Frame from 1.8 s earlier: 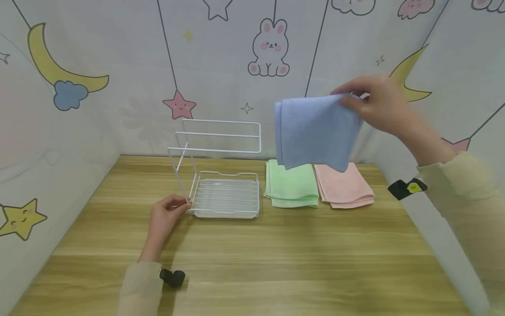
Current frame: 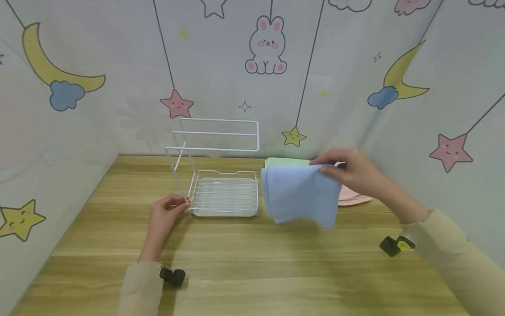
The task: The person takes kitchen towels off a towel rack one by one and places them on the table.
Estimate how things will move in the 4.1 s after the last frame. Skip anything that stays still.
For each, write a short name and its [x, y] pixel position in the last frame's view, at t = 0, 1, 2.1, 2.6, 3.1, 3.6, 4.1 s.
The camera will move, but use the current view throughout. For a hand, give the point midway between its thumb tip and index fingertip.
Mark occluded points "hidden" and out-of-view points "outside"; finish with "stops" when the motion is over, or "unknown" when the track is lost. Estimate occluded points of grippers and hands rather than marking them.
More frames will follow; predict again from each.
blue folded towel: [301, 194] [302, 240] [303, 242] [303, 237] stops
right hand: [310, 168] [306, 207] [312, 213] [312, 206] stops

